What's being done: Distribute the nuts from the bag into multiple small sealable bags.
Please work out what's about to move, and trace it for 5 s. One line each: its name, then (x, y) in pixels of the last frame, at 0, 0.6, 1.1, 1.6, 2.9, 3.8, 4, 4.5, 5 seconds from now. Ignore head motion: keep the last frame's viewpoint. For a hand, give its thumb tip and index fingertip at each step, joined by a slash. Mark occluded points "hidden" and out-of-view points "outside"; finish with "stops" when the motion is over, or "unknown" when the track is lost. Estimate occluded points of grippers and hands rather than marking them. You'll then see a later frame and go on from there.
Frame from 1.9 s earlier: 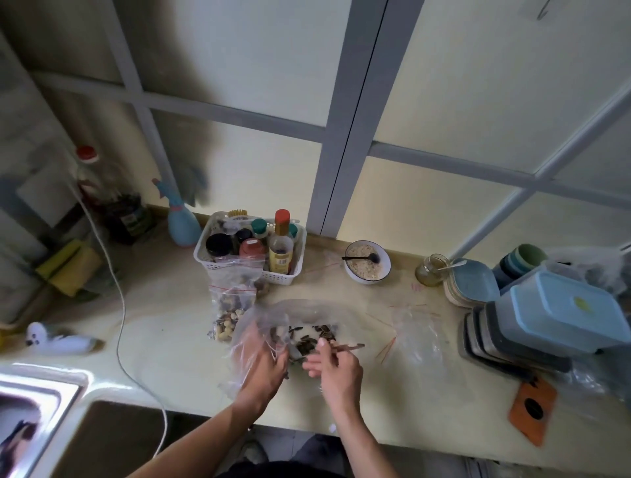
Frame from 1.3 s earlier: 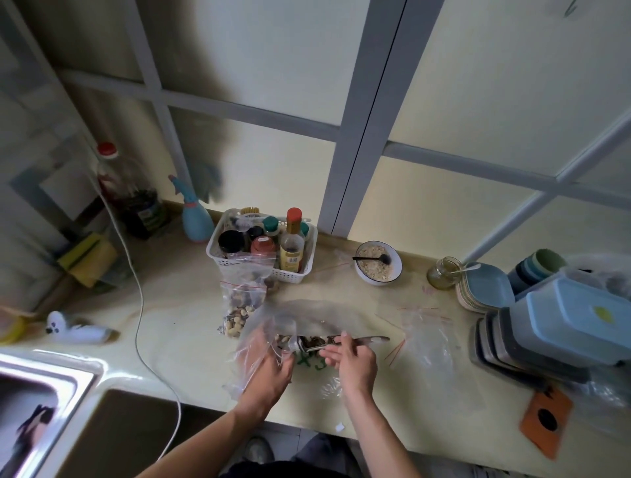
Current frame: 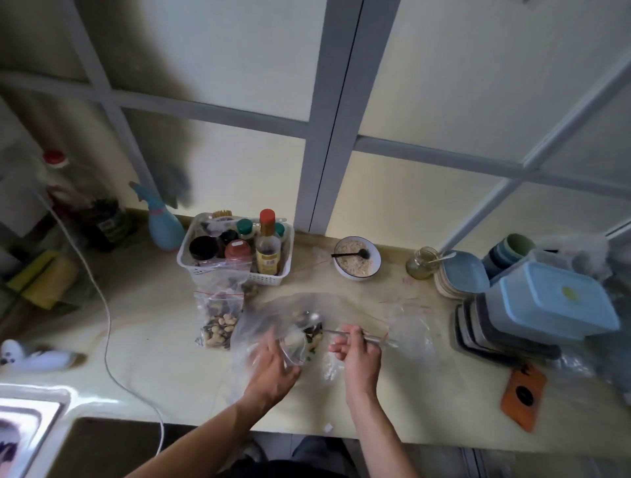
metal spoon: (347, 333) (324, 354) (335, 329) (320, 332) (331, 336) (316, 370) (332, 360) (345, 358) (333, 337)
small clear zip bag: (293, 355) (296, 352) (291, 350) (275, 359) (277, 357) (292, 357) (293, 352) (290, 358) (312, 362)
left hand: (298, 365)/(275, 327) (309, 351)/(301, 346) (304, 343)/(294, 326) (280, 350)/(263, 326) (281, 361)/(260, 325) (307, 359)/(295, 352) (309, 353)/(294, 334) (304, 354)/(285, 331) (319, 347)/(301, 340)
right hand: (353, 331)/(339, 331) (324, 356)/(311, 349) (341, 328)/(329, 326) (320, 334)/(312, 333) (335, 332)/(323, 332) (314, 379)/(301, 369) (336, 364)/(326, 356) (357, 360)/(350, 362) (334, 335)/(330, 338)

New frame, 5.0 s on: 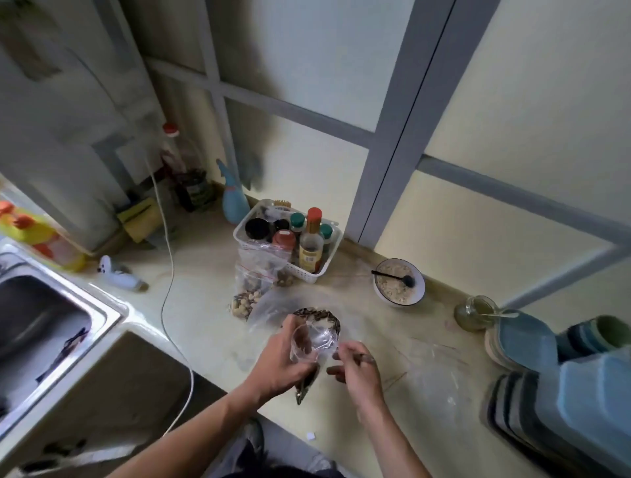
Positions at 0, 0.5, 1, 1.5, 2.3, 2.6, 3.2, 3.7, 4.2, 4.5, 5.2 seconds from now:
metal spoon: (340, 350) (328, 335) (318, 334) (322, 336) (338, 325) (347, 322) (373, 314) (370, 320) (326, 326) (317, 322) (354, 329)
large clear plastic bag of nuts with green print: (308, 327) (308, 327) (308, 327) (308, 327) (307, 331) (317, 322) (319, 306) (326, 319) (315, 323) (315, 323) (310, 325)
small clear zip bag: (307, 363) (225, 327) (215, 317) (215, 274) (230, 283) (277, 328) (287, 346) (302, 349) (298, 355) (292, 359) (302, 362)
left hand: (319, 351)/(304, 337) (221, 296)/(216, 295) (225, 296)/(217, 295) (223, 265)/(218, 256) (243, 277)/(239, 264) (306, 312)/(309, 310) (284, 302)/(294, 310) (311, 310)/(307, 312) (299, 340)/(284, 318) (293, 343)/(283, 325) (311, 352)/(294, 315)
right hand: (342, 348)/(336, 349) (325, 333)/(319, 333) (319, 338)/(313, 341) (319, 336)/(310, 338) (334, 326)/(329, 316) (344, 321)/(337, 311) (374, 313)/(368, 315) (367, 313)/(361, 318) (326, 323)/(323, 325) (311, 317)/(302, 318) (368, 325)/(352, 329)

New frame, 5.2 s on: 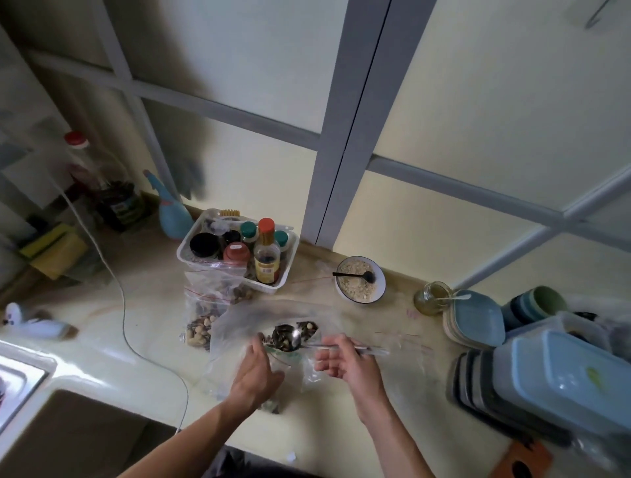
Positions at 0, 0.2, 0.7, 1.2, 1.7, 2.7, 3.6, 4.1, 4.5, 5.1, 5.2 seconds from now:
metal spoon: (323, 345) (325, 364) (318, 385) (323, 385) (324, 362) (295, 342) (321, 367) (310, 364) stops
small clear zip bag: (273, 384) (276, 382) (277, 381) (273, 384) (260, 418) (168, 291) (177, 295) stops
left hand: (281, 372)/(258, 334) (283, 379)/(269, 332) (287, 384)/(269, 344) (283, 391)/(263, 348) (262, 401)/(260, 385) (183, 300)/(153, 260) (193, 384)/(196, 386) (257, 429)/(262, 434) (300, 429)/(314, 431) (327, 415)/(341, 413) (338, 406)/(351, 399)
right hand: (337, 338)/(321, 345) (331, 357)/(318, 363) (318, 399)/(299, 391) (329, 403)/(311, 395) (333, 360)/(320, 370) (291, 346)/(285, 342) (358, 388)/(353, 389) (415, 395)/(419, 388) (367, 412)/(369, 383) (392, 385)/(394, 387) (404, 378)/(404, 380)

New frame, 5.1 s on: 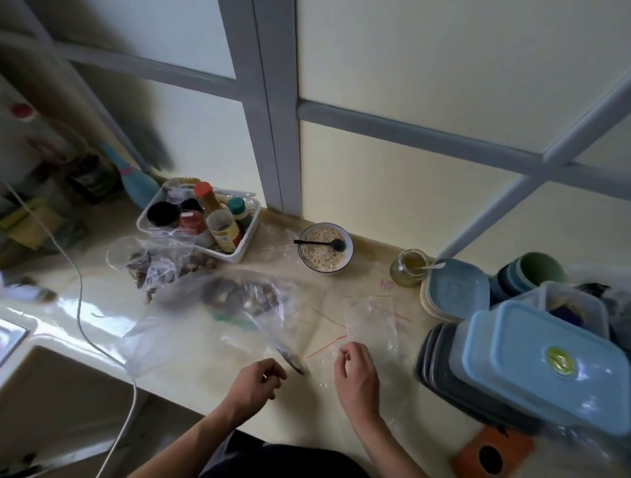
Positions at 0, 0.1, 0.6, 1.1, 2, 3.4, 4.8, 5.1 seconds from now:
small clear zip bag: (340, 367) (340, 366) (312, 371) (222, 355) (199, 375) (173, 409) (188, 403) (200, 370)
left hand: (270, 383)/(282, 382) (278, 375)/(292, 369) (300, 364)/(311, 337) (222, 350)/(224, 355) (209, 361)/(203, 374) (178, 389)/(179, 376) (204, 430)/(219, 363) (222, 390)/(220, 347)
right hand: (343, 358)/(343, 359) (352, 350)/(349, 352) (330, 357)/(325, 372) (252, 333)/(247, 335) (216, 368)/(213, 369) (190, 419)/(186, 405) (199, 375)/(189, 388) (285, 362)/(272, 364)

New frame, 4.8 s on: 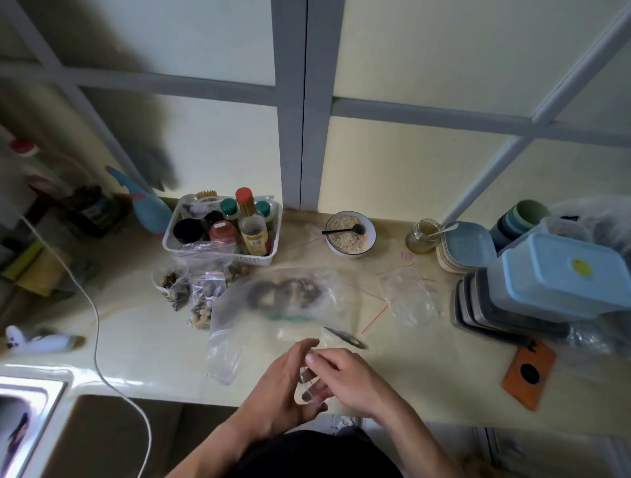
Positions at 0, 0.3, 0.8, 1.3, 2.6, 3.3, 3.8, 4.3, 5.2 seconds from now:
metal spoon: (323, 325) (323, 325) (326, 327) (315, 294) (343, 286) (333, 294) (312, 298) (269, 313) (317, 318)
large clear plastic bag of nuts with green print: (279, 309) (279, 309) (279, 309) (281, 302) (302, 299) (295, 300) (287, 308) (283, 317) (280, 316)
small clear zip bag: (312, 379) (293, 359) (281, 327) (277, 332) (281, 330) (277, 333) (263, 334) (257, 346) (266, 347)
left hand: (327, 403)/(320, 342) (319, 371)/(296, 337) (298, 323)/(274, 295) (294, 310)/(284, 319) (283, 292)/(286, 300) (284, 292)/(283, 301) (274, 315)/(238, 304) (276, 333)/(230, 320) (278, 353)/(254, 329)
right hand: (309, 355)/(301, 371) (358, 336)/(346, 340) (358, 343)/(365, 338) (340, 306)/(345, 300) (348, 270)/(342, 287) (333, 302)/(332, 300) (311, 325)/(311, 311) (272, 316)/(269, 311) (316, 315)/(306, 316)

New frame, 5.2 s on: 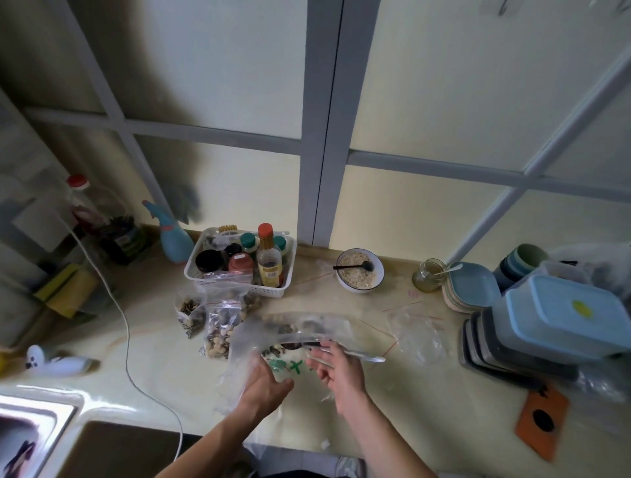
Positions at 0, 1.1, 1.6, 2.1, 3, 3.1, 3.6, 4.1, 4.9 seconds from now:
metal spoon: (330, 348) (337, 350) (310, 341) (349, 314) (312, 325) (308, 320) (299, 317) (316, 328) (324, 349)
large clear plastic bag of nuts with green print: (291, 347) (293, 345) (287, 346) (300, 326) (289, 334) (289, 336) (284, 330) (287, 332) (291, 331)
small clear zip bag: (278, 376) (293, 362) (273, 367) (276, 353) (274, 354) (270, 356) (269, 366) (274, 365) (289, 352)
left hand: (290, 383)/(267, 358) (304, 360)/(290, 342) (280, 358)/(258, 345) (283, 326)/(280, 333) (279, 348)/(245, 325) (277, 353)/(244, 330) (273, 359)/(254, 344) (279, 366)/(254, 340) (306, 348)/(293, 337)
right hand: (328, 346)/(318, 347) (338, 346)/(325, 339) (310, 338)/(300, 342) (348, 316)/(344, 309) (313, 319)/(305, 328) (308, 318)/(301, 324) (298, 323)/(289, 324) (314, 328)/(306, 329) (322, 348)/(310, 340)

